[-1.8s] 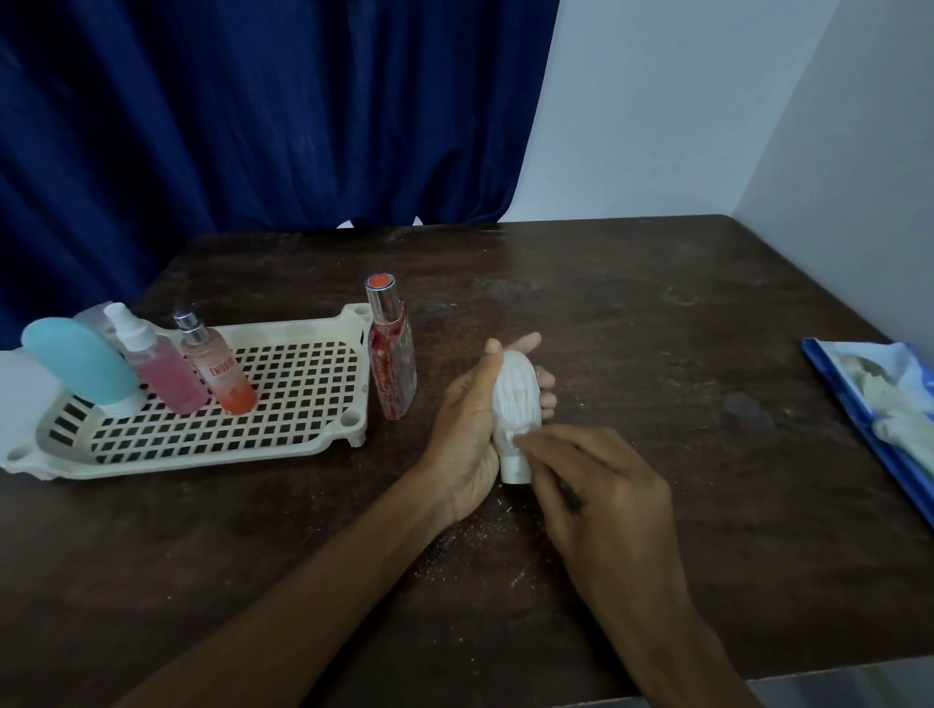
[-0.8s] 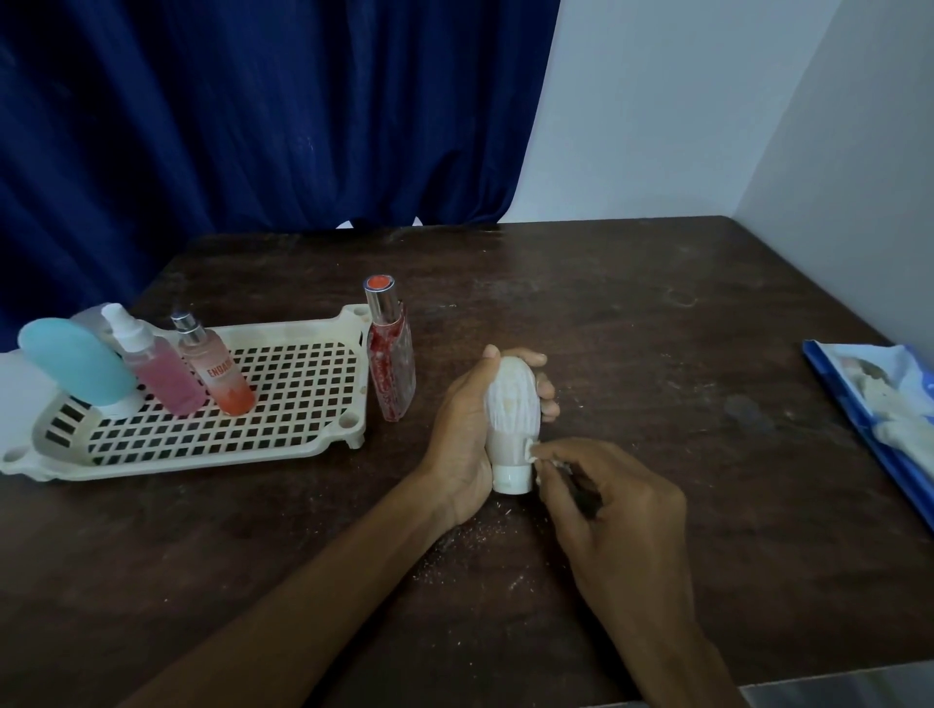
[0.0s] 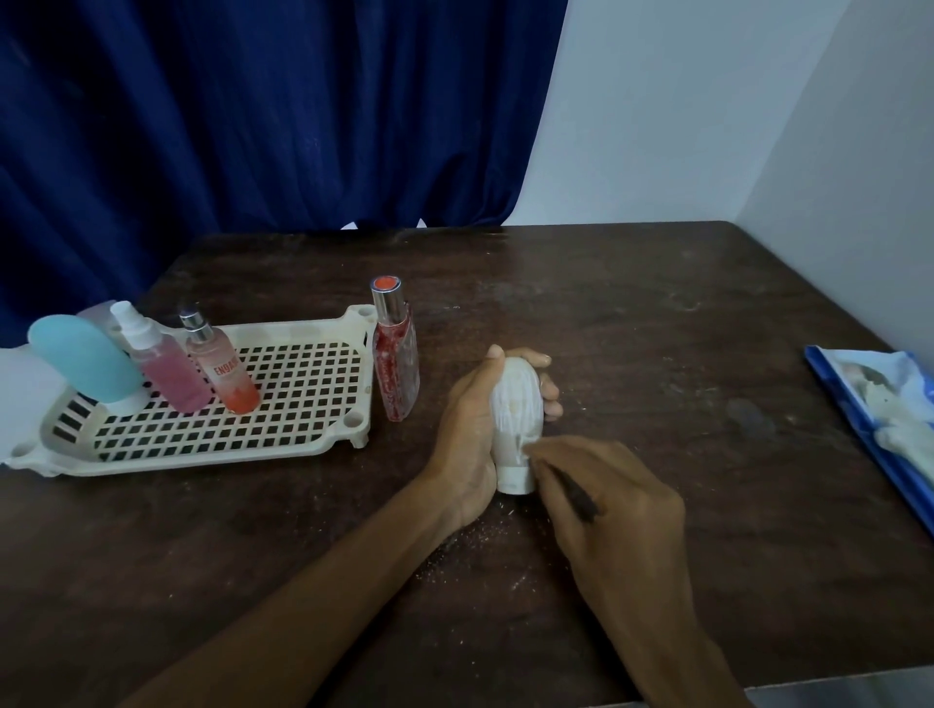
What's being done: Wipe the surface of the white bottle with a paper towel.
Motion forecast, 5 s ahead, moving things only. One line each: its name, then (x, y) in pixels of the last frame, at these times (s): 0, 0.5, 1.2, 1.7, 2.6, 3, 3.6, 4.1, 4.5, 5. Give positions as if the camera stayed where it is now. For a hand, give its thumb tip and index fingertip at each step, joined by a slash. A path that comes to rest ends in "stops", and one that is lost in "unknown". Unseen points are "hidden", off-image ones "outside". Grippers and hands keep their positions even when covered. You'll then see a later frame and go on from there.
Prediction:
white squeeze bottle: (517, 423) (521, 422) (520, 412) (523, 416) (527, 413) (527, 414) (522, 389) (525, 381) (518, 425) (521, 410)
small crumpled paper towel: (524, 448) (533, 438) (506, 437) (510, 445) (516, 439) (517, 432) (505, 406) (507, 412) (509, 416) (511, 422)
left hand: (505, 344)/(551, 369) (509, 344)/(557, 365) (507, 344)/(552, 360) (514, 344)/(556, 358) stops
right hand: (547, 468)/(538, 447) (550, 453)/(541, 440) (526, 450)/(516, 436) (531, 457)/(522, 443) (539, 444)/(530, 429) (543, 437)/(529, 423) (525, 412)/(515, 397) (521, 421)/(506, 403) (524, 408)/(511, 393) (533, 431)/(519, 423)

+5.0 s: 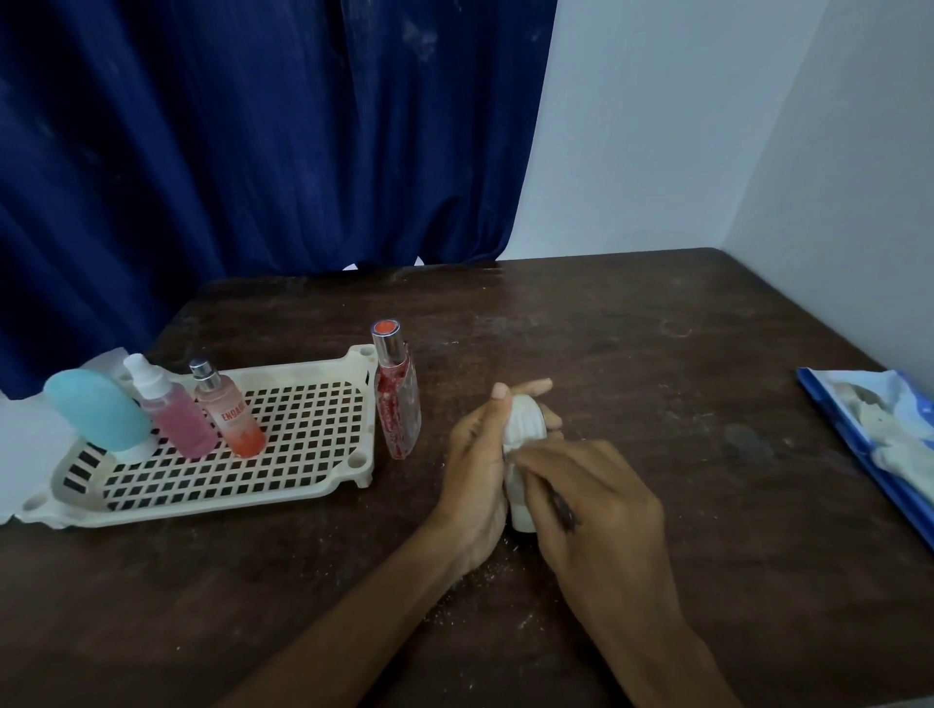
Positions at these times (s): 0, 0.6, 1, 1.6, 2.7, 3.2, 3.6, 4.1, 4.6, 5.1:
white squeeze bottle: (521, 445) (523, 460) (521, 463) (519, 466) (517, 466) (525, 468) (522, 469) (521, 472) (522, 477) (533, 471)
small crumpled paper towel: (511, 458) (529, 453) (530, 456) (532, 437) (519, 445) (536, 436) (531, 438) (519, 428) (515, 425) (528, 402)
left hand: (505, 383)/(554, 386) (504, 383)/(557, 397) (501, 381)/(556, 405) (500, 381)/(553, 411) (497, 382)/(560, 402) (499, 383)/(561, 400) (500, 384)/(560, 401) (496, 389)/(561, 403) (489, 387)/(561, 395) (496, 382)/(553, 450)
right hand: (533, 466)/(519, 459) (550, 469)/(541, 461) (551, 476)/(540, 463) (552, 458)/(542, 441) (541, 466)/(529, 454) (558, 452)/(547, 442) (551, 452)/(543, 437) (541, 433)/(524, 430) (529, 451)/(518, 441) (552, 406)/(541, 397)

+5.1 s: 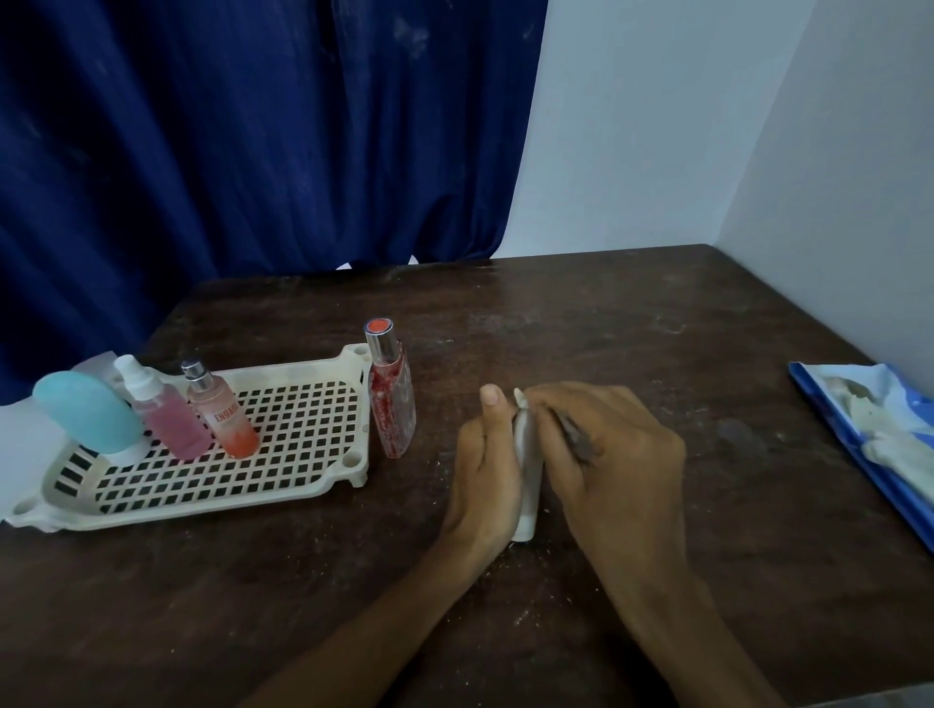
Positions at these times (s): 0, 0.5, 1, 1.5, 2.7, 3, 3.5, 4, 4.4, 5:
white squeeze bottle: (527, 467) (515, 459) (520, 464) (528, 458) (508, 460) (514, 458) (500, 443) stops
small crumpled paper towel: (521, 399) (515, 456) (544, 431) (561, 486) (515, 430) (512, 402) (541, 458) (512, 468) stops
left hand: (489, 379)/(547, 446) (475, 376)/(544, 410) (483, 379)/(547, 411) (519, 383)/(543, 400) (515, 392)/(541, 400) (497, 384)/(552, 429) (475, 368)/(534, 379) (471, 371)/(524, 395) (478, 374)/(525, 393) (474, 376)/(517, 393)
right hand: (545, 403)/(534, 393) (536, 463)/(524, 454) (556, 449)/(550, 443) (564, 478)/(562, 459) (532, 441)/(518, 426) (534, 398)/(522, 395) (551, 451)/(542, 429) (525, 480)/(518, 461) (531, 478)/(524, 462) (507, 482)/(494, 466)

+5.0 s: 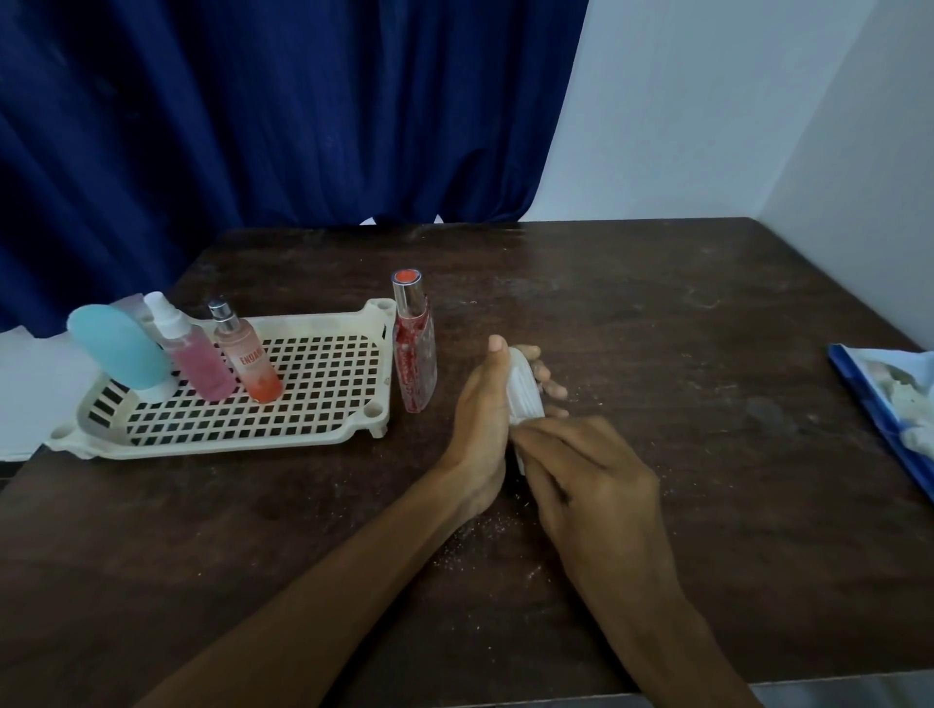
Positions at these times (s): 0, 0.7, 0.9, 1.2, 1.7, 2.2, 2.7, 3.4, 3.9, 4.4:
small crumpled paper towel: (537, 431) (540, 432) (543, 444) (530, 439) (529, 442) (515, 441) (524, 430) (516, 426) (520, 422) (526, 416)
left hand: (501, 334)/(544, 355) (504, 334)/(552, 358) (499, 329)/(555, 358) (503, 332)/(553, 365) (508, 338)/(554, 374) (508, 336)/(554, 372) (512, 336)/(557, 372) (517, 333)/(560, 372) stops
right hand: (529, 441)/(517, 425) (563, 446)/(551, 427) (552, 450)/(552, 422) (545, 450)/(539, 428) (547, 458)/(540, 438) (536, 456)/(531, 437) (544, 435)/(540, 423) (532, 428)/(527, 422) (539, 426)/(532, 419) (545, 430)/(538, 415)

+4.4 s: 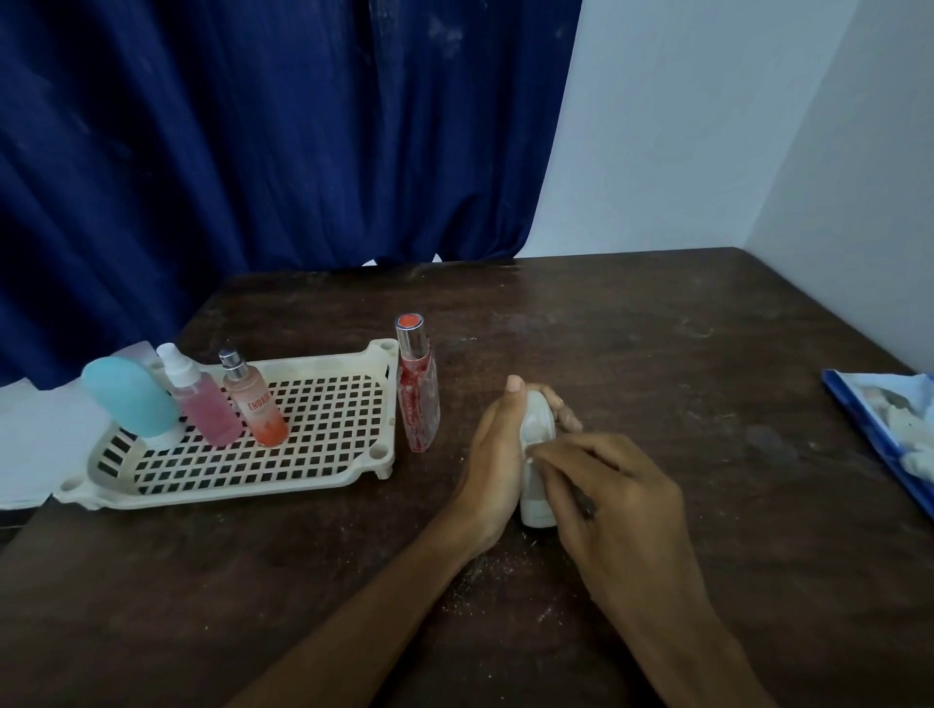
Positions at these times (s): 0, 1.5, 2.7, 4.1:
small crumpled paper towel: (528, 454) hidden (536, 464) (554, 461)
right hand: (548, 467)/(541, 453) (538, 464)/(531, 448) (556, 473)/(546, 464) (576, 475)/(569, 466)

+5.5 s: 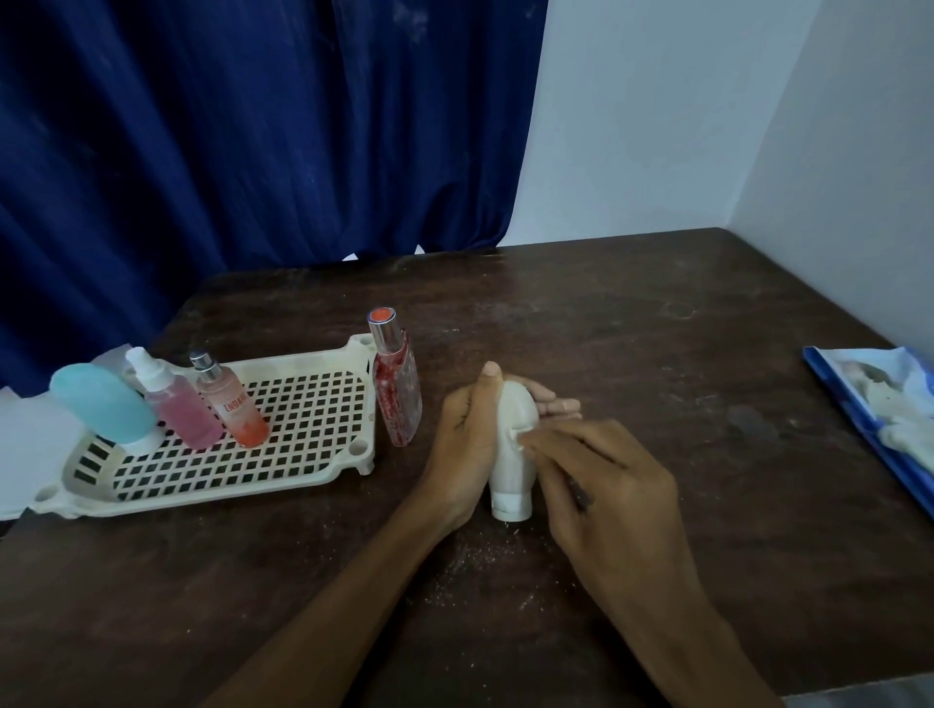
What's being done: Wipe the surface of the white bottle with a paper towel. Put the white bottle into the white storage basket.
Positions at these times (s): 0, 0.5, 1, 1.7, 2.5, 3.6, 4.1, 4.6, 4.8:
white squeeze bottle: (512, 448) (513, 446) (526, 455) (508, 431) (480, 434) (284, 383) (285, 387) (275, 394) (277, 400)
small crumpled paper towel: (518, 436) (525, 413) (530, 393) (545, 482) (562, 485) (547, 499) stops
left hand: (495, 359)/(550, 399) (488, 357)/(553, 377) (506, 365)/(553, 411) (477, 350)/(539, 379) (505, 443)/(491, 409) (306, 385)/(259, 363) (307, 387)/(261, 367) (277, 363)/(246, 327) (275, 349)/(265, 308)
right hand: (547, 443)/(534, 432) (547, 420)/(538, 402) (555, 397)/(543, 382) (553, 476)/(541, 462) (573, 472)/(566, 456) (554, 479)/(550, 465) (554, 479)/(550, 464) (550, 484)/(547, 469) (551, 484)/(545, 470)

